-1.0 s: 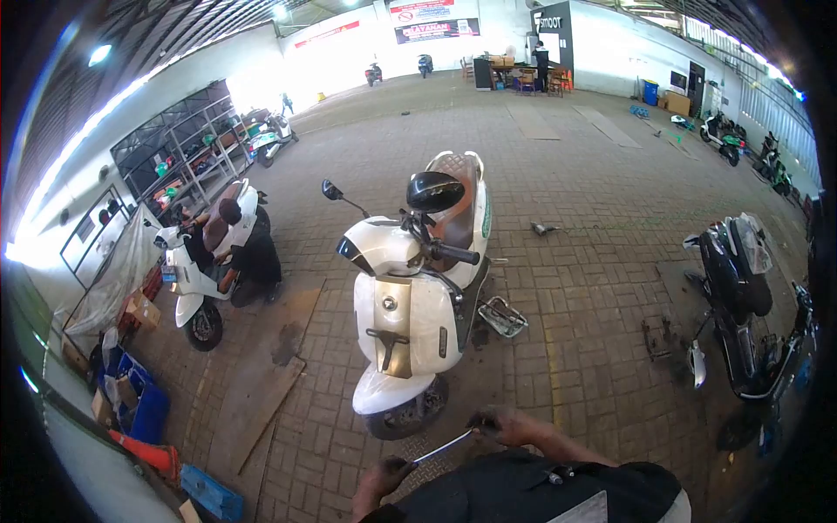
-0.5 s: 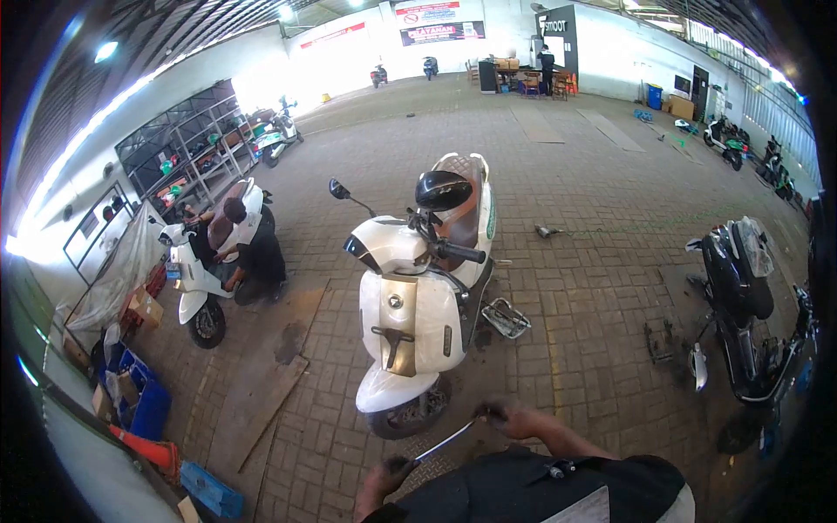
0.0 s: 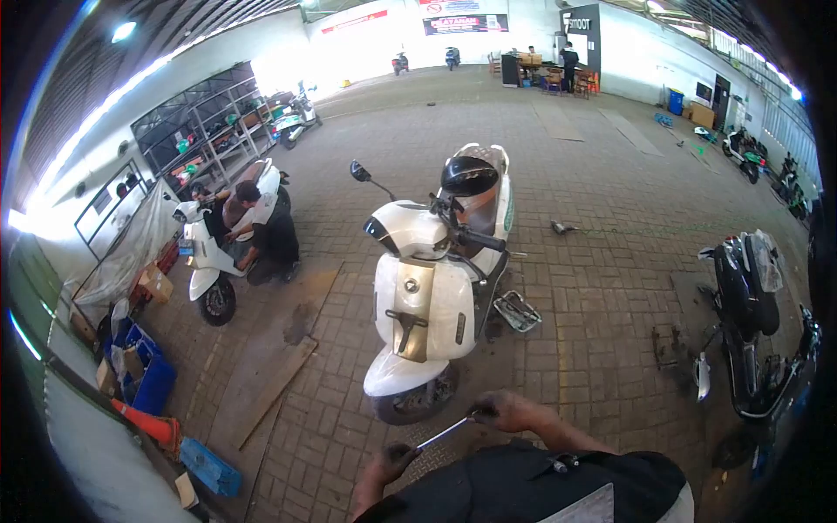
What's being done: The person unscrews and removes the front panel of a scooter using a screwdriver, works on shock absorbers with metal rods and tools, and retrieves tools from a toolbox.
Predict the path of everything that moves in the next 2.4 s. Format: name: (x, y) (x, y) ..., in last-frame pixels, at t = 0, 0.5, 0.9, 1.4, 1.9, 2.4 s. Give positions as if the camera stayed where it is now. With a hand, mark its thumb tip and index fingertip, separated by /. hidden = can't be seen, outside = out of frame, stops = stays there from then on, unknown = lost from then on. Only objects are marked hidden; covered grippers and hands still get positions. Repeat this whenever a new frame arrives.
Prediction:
long screwdriver with yellow handle: (435, 438) (428, 442) (394, 439) (349, 460) (357, 488) outside
left hand: (421, 451)/(410, 451) (409, 460)/(399, 461) (387, 463)/(383, 463) (341, 463)/(348, 458) (296, 512)/(302, 507) outside
right hand: (472, 419)/(471, 411) (468, 416)/(473, 409) (445, 427)/(451, 415) (413, 465)/(401, 444) (413, 470)/(398, 454) (418, 488)/(405, 484)

